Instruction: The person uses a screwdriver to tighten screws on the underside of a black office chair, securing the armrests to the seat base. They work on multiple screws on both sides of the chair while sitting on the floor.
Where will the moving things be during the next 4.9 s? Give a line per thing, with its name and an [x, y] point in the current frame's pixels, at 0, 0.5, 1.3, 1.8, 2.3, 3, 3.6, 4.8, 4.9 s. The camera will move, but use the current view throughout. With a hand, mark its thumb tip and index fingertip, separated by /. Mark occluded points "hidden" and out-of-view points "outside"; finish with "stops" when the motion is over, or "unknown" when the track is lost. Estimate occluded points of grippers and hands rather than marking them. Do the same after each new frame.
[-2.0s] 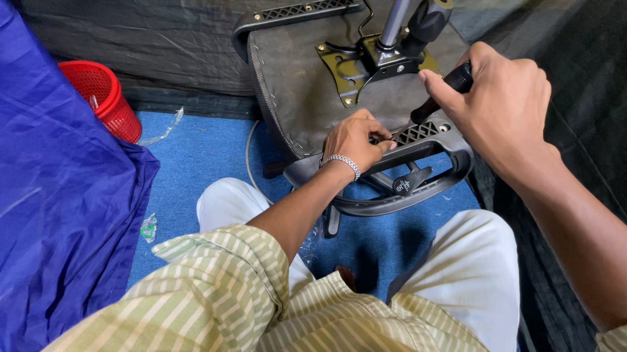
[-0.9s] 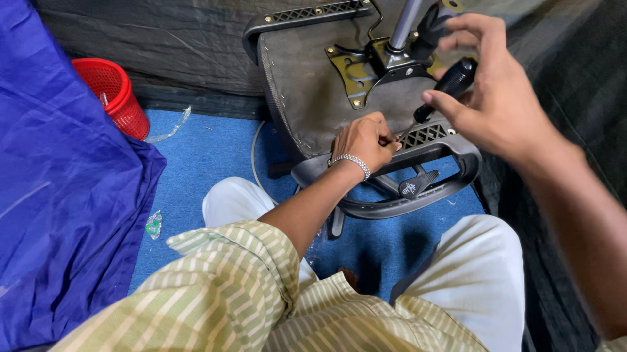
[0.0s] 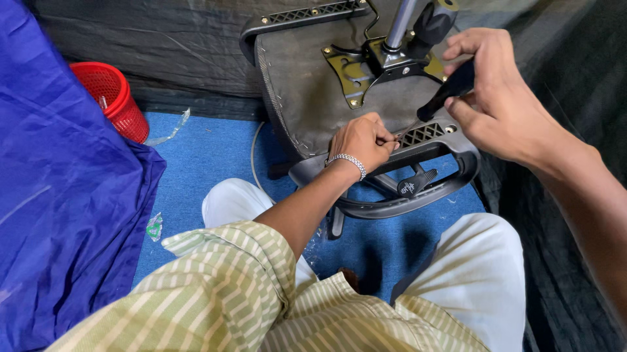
black-handled screwdriver: [444, 96] [443, 102] [435, 94] [437, 100] [439, 95] [426, 102] [426, 112] [465, 154] [465, 155]
black office chair seat with armrests: [378, 87] [378, 87] [378, 87] [378, 87] [378, 87] [378, 87] [381, 89] [404, 91] [404, 92]
brass screw: [397, 140] [398, 142] [390, 150] [390, 149] [388, 151] [387, 151] [386, 131] stops
left hand: [396, 145]/[393, 142] [399, 148]/[394, 141] [401, 176]/[391, 135] [401, 170]/[389, 135] [401, 170]/[389, 140] [400, 169]/[386, 137] [398, 166]/[380, 133] [404, 148]/[412, 136] [405, 148]/[413, 134]
right hand: [446, 99]/[448, 53] [425, 90]/[467, 87] [447, 94]/[440, 98] [450, 61]/[433, 61] [480, 46]/[450, 111] [462, 55]/[427, 84] [443, 61]/[434, 86] [444, 162]/[450, 142] [444, 161]/[450, 142]

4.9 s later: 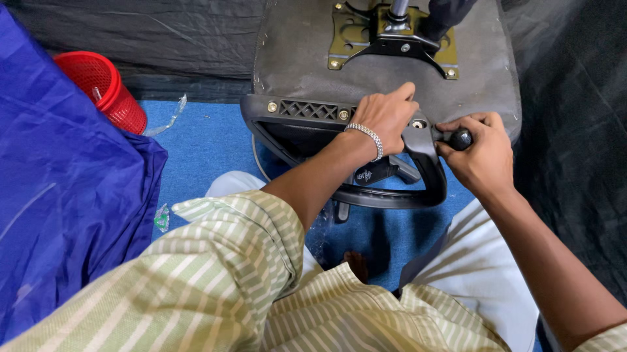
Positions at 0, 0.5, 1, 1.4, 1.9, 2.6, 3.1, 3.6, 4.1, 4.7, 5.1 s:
black-handled screwdriver: [459, 140] [458, 143] [460, 143] [459, 143] [448, 138] [451, 159] [458, 179] [453, 180] [457, 178] [484, 151] [503, 158]
black office chair seat with armrests: [387, 72] [383, 74] [382, 72] [383, 70] [381, 78] [380, 80] [384, 97] [382, 102] [382, 103] [386, 94] [386, 94]
brass screw: hidden hidden hidden hidden hidden hidden hidden hidden hidden [388, 112] [438, 124]
brass screw: hidden hidden hidden hidden hidden hidden hidden hidden hidden [384, 118] [431, 127]
left hand: [395, 133]/[404, 118] [400, 153]/[409, 106] [404, 150]/[399, 95] [404, 145]/[401, 91] [401, 148]/[403, 106] [360, 126]/[361, 104] [361, 156]/[365, 125] [401, 172]/[394, 141] [407, 177]/[390, 146] [394, 86]/[416, 92] [387, 70]/[453, 89]
right hand: [436, 147]/[443, 126] [437, 145]/[440, 125] [444, 142]/[442, 126] [449, 146]/[441, 124] [415, 148]/[441, 130] [412, 164]/[433, 119] [419, 187]/[439, 140] [420, 194]/[438, 146] [420, 191]/[441, 145] [444, 159]/[456, 144] [453, 138]/[458, 124]

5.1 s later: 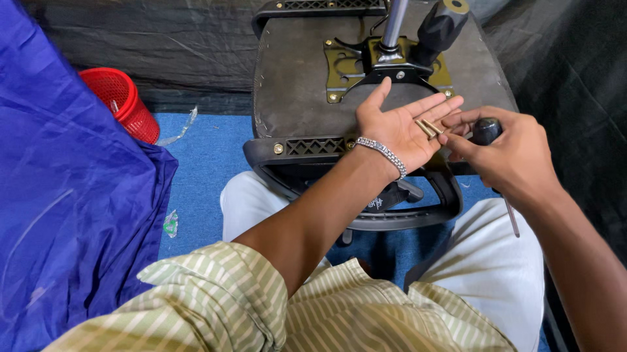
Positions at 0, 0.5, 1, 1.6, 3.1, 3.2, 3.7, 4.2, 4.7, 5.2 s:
black-handled screwdriver: [493, 156] [504, 169] [486, 145] [463, 146] [511, 80] [509, 80] [496, 69] [477, 70] [476, 82] [470, 83]
brass screw: [432, 127] [455, 127] [442, 145] [427, 149] [428, 140] stops
left hand: [382, 77]/[445, 94] [419, 101]/[425, 105] [405, 172]/[411, 145] [405, 174]/[415, 143] [428, 147]/[426, 140] [428, 147]/[426, 140] [428, 147]/[427, 139] [429, 148]/[427, 141] [419, 141]/[426, 137] [430, 145]/[424, 142]
right hand: [445, 139]/[450, 126] [464, 137]/[464, 135] [455, 146]/[455, 139] [432, 152]/[439, 142] [579, 8]/[549, 62] [586, 6]/[541, 55] [538, 52]/[528, 34] [490, 58]/[496, 5] [486, 78]/[498, 26] [480, 85]/[480, 23]

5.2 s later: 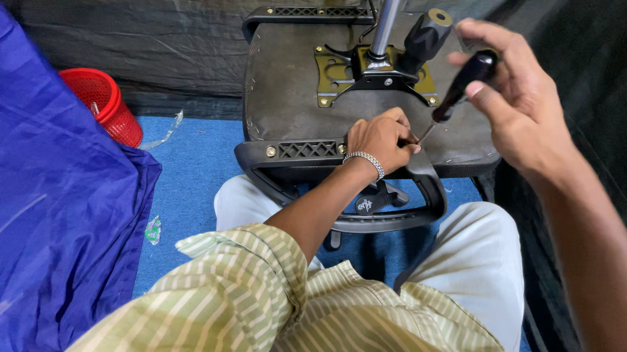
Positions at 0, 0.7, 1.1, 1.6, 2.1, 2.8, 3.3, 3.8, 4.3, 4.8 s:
black-handled screwdriver: [458, 91] [457, 92] [477, 103] [480, 102] [474, 97] [476, 102] [470, 101] [466, 99] [465, 106] [467, 99]
right hand: [468, 93]/[468, 34] [468, 91]/[465, 46] [477, 70]/[518, 70] [472, 77]/[523, 68] [469, 95]/[485, 59] [479, 65]/[511, 68] [454, 96]/[483, 63] [453, 96]/[490, 69] [467, 107]/[485, 53] [478, 105]/[495, 53]

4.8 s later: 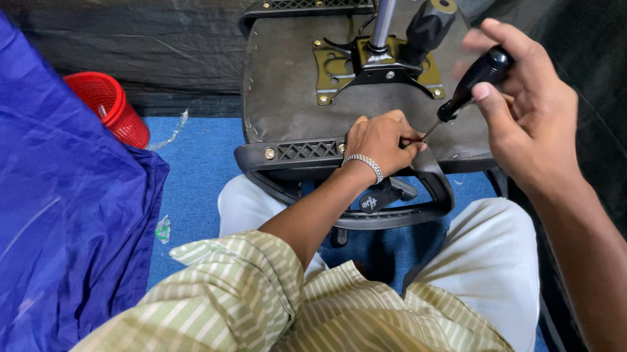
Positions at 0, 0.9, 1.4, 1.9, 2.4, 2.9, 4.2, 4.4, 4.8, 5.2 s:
black-handled screwdriver: [467, 91] [480, 90] [463, 96] [482, 93] [479, 91] [470, 86] [478, 91] [470, 91] [477, 89] [480, 94]
right hand: [479, 97]/[496, 40] [467, 64]/[523, 45] [482, 100]/[479, 43] [481, 75]/[540, 45] [466, 71]/[508, 47] [473, 67]/[490, 41] [454, 81]/[507, 53] [449, 106]/[482, 66] [482, 80]/[516, 47] [467, 67]/[510, 47]

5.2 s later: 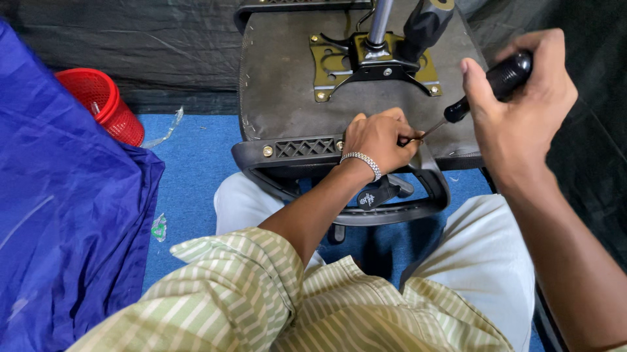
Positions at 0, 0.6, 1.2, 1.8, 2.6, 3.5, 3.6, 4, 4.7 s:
black-handled screwdriver: [478, 94] [503, 98] [394, 137] [420, 125] [421, 134] [433, 145] [447, 151] [448, 168] [440, 174]
brass screw: hidden hidden hidden hidden hidden [407, 140] [411, 136] [425, 139] [417, 133]
left hand: [419, 143]/[419, 140] [415, 139]/[419, 134] [298, 106]/[283, 80] [315, 115]/[300, 118] [397, 170]/[391, 160] [403, 92]/[412, 119] [407, 91]/[419, 118] [426, 140]/[421, 144] [411, 123]/[409, 141]
right hand: [466, 67]/[508, 48] [541, 41]/[551, 51] [374, 147]/[376, 125] [404, 132]/[406, 127] [405, 138]/[407, 133] [414, 149]/[408, 137] [421, 143]/[414, 135] [430, 121]/[425, 125] [426, 127]/[416, 133]

